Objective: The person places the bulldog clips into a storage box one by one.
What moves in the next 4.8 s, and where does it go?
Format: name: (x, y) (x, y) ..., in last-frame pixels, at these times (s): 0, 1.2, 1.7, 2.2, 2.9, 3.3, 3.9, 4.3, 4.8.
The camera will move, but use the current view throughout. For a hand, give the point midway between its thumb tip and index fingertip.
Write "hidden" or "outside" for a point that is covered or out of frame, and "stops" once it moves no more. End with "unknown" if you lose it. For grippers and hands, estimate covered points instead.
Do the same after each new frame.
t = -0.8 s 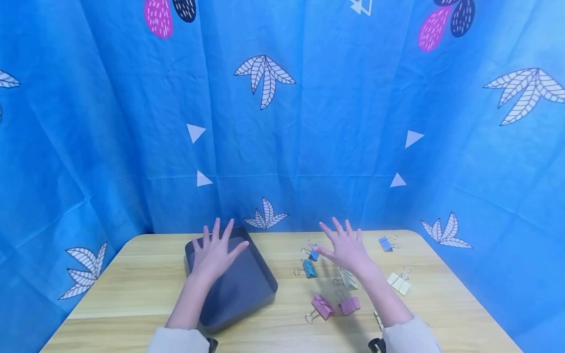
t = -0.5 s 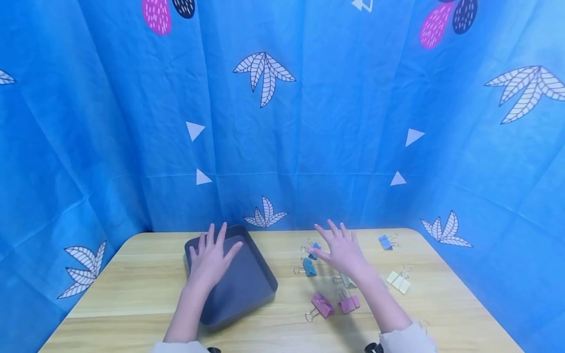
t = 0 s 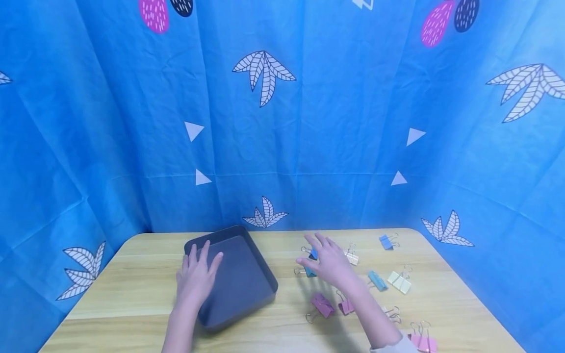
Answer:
dark gray storage box: (231, 277) (231, 277) (231, 278) (237, 278) (241, 278) (243, 278) (245, 278) stops
left hand: (209, 248) (189, 280) unknown
right hand: (298, 248) (271, 272) (269, 280) (273, 284) (276, 283) (278, 287) (277, 285) (279, 286) (283, 287)

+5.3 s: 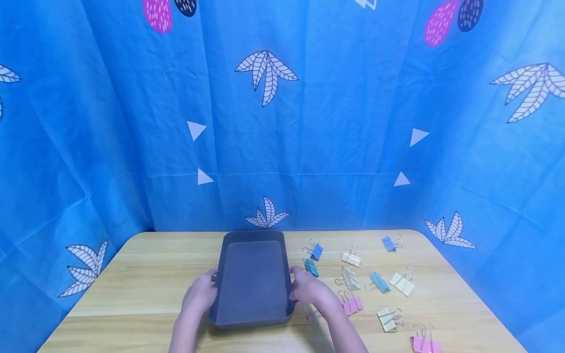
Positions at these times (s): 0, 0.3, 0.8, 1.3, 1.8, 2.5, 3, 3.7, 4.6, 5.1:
pink bulldog clip: (327, 308) (327, 308) (327, 308) (327, 308) (327, 308) (327, 308) (323, 309) (324, 316) (320, 323) (321, 324)
left hand: (210, 280) (211, 280) (211, 280) (211, 282) (211, 282) (210, 287) (210, 286) (210, 290) stops
right hand: (286, 287) (286, 287) (286, 286) (289, 277) (303, 278) (316, 297) (317, 306) (317, 311) (318, 316) (320, 316)

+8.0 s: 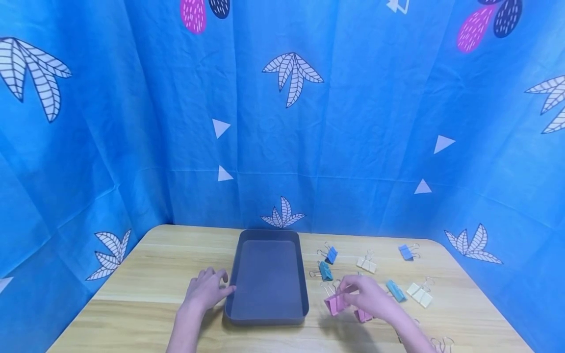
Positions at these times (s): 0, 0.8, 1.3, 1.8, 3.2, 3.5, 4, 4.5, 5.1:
pink bulldog clip: (336, 304) (320, 296) (310, 292) (302, 287) (294, 297) (295, 305) (290, 303) (290, 308) (291, 309)
right hand: (339, 299) (320, 291) (311, 285) (303, 280) (292, 291) (292, 296) (288, 295) (293, 299) (292, 301)

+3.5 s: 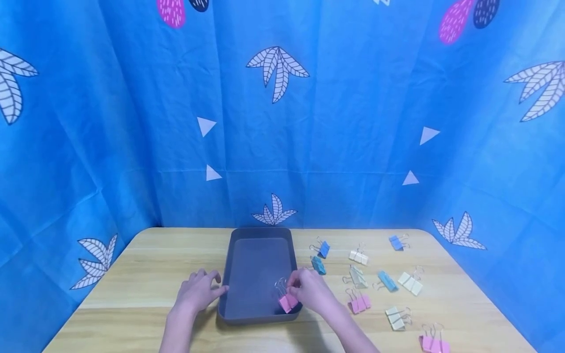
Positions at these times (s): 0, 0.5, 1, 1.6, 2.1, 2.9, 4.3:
right hand: (285, 293) (281, 292) (286, 296) (286, 298) (289, 272) (303, 251) (311, 267)

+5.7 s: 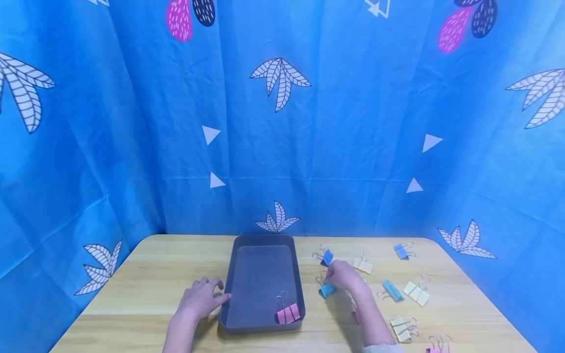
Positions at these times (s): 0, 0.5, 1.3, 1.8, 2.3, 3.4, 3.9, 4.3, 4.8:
teal bulldog clip: (328, 289) (326, 282) (320, 270) (319, 267) (312, 264) (278, 284) (267, 290) (258, 306) (258, 316)
right hand: (328, 284) (328, 277) (319, 266) (319, 264) (312, 260) (280, 280) (268, 286) (257, 299) (257, 308)

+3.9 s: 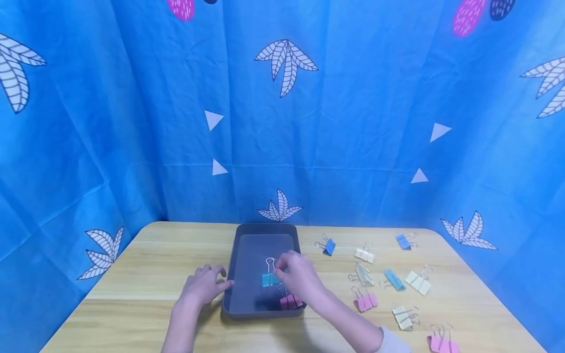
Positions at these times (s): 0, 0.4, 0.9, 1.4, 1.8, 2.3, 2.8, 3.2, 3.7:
teal bulldog clip: (271, 279) (262, 295) (262, 304) stops
right hand: (271, 275) (261, 287) (260, 297) (266, 301) (267, 301) (273, 282) (285, 271) (294, 265) (330, 251)

